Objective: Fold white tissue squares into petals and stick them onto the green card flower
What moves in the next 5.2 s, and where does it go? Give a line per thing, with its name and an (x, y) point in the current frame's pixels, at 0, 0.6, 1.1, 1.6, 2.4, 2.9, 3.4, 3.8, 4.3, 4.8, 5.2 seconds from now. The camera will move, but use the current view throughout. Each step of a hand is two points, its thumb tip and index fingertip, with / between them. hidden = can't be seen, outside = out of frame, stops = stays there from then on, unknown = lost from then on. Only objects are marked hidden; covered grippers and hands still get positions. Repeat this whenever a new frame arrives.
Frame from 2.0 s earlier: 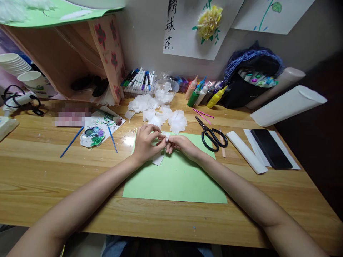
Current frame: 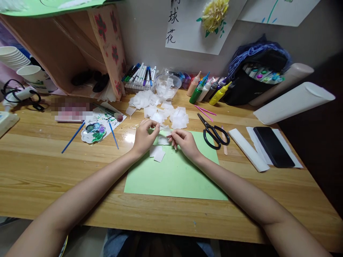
white tissue square: (163, 141) (163, 141) (164, 140) (168, 132) (168, 133) (168, 132) (168, 132) (165, 136) stops
left hand: (159, 125)/(159, 130) (153, 122)/(155, 118) (154, 126)/(158, 125) (169, 140)/(168, 144) (167, 138)/(165, 143) (168, 138)/(164, 144) (163, 137)/(158, 142) (159, 138)/(152, 141) (166, 136)/(162, 136) (166, 134)/(165, 134) (166, 135)/(166, 135)
right hand: (170, 133)/(168, 138) (172, 133)/(175, 133) (169, 140)/(169, 141) (171, 131)/(174, 134) (170, 132)/(173, 136) (170, 133)/(172, 132) (174, 131)/(174, 134) (180, 123)/(181, 129) (170, 133)/(171, 136) (169, 134)/(165, 134) (167, 137)/(165, 135)

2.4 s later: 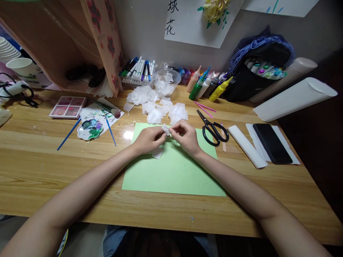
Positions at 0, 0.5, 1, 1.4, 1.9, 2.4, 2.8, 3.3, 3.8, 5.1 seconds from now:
left hand: (166, 135)/(164, 140) (166, 134)/(162, 140) (162, 133)/(157, 139) (157, 134)/(150, 138) (164, 132)/(161, 132) (164, 131)/(164, 131) (164, 131)/(164, 131) (167, 134)/(168, 130) (158, 124)/(158, 129) (150, 123)/(154, 123)
right hand: (169, 129)/(172, 132) (168, 130)/(171, 129) (172, 127)/(173, 131) (178, 120)/(180, 125) (168, 129)/(169, 133) (167, 130)/(164, 131) (165, 133)/(164, 131) (167, 132)/(166, 132) (170, 129)/(171, 130) (168, 133)/(168, 134)

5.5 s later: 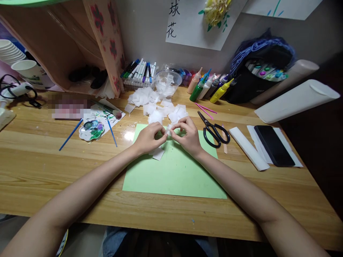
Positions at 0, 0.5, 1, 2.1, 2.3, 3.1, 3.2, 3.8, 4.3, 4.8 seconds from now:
white tissue square: (168, 132) (168, 132) (167, 132) (168, 133) (168, 132) (167, 133) (167, 133) (180, 121) hidden hidden
white tissue square: (158, 154) (158, 154) (158, 154) (158, 154) (158, 154) (158, 154) (158, 154) (158, 154) (157, 156) (165, 132)
left hand: (168, 135)/(164, 137) (166, 131)/(165, 134) (165, 130)/(165, 134) (167, 132)/(165, 135) (167, 134)/(166, 136) (167, 135)/(164, 137) (165, 133)/(163, 135) (155, 123)/(155, 128) (148, 122)/(147, 117) (161, 125)/(163, 132)
right hand: (172, 130)/(172, 131) (172, 130)/(172, 130) (172, 130)/(172, 130) (170, 131)/(171, 131) (170, 131)/(170, 132) (169, 133)/(167, 134) (171, 131)/(170, 132) (183, 119)/(182, 121) (160, 153)/(160, 150) (171, 131)/(170, 131)

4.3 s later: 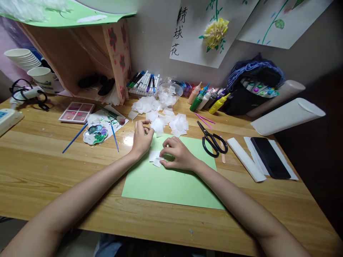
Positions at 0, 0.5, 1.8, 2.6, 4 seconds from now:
white tissue square: (158, 162) (166, 140) (170, 142) (168, 140) (167, 140)
left hand: (151, 129)/(149, 124) (163, 133)/(164, 139) (170, 140)/(167, 140) (165, 136)/(163, 134) (165, 140)/(164, 142)
right hand: (161, 160)/(161, 157) (172, 139)/(171, 139) (171, 140)/(170, 139) (169, 139)/(169, 142) (168, 141)/(165, 141)

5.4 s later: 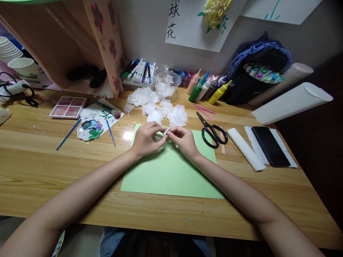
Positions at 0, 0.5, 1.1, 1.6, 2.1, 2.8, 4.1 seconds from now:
left hand: (166, 136)/(168, 131) (164, 132)/(162, 134) (159, 125)/(156, 127) (165, 132)/(166, 130) (165, 133)/(166, 132) (165, 134)/(166, 133) (163, 133)/(161, 134)

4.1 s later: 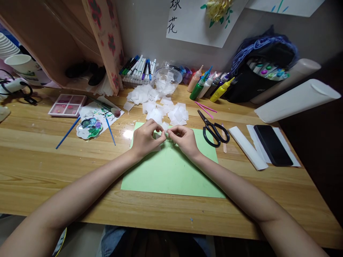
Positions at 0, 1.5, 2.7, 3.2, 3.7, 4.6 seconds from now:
left hand: (163, 132)/(161, 133) (163, 132)/(161, 132) (165, 129)/(161, 125) (164, 128)/(162, 129) (163, 127)/(160, 128) (166, 131)/(161, 131)

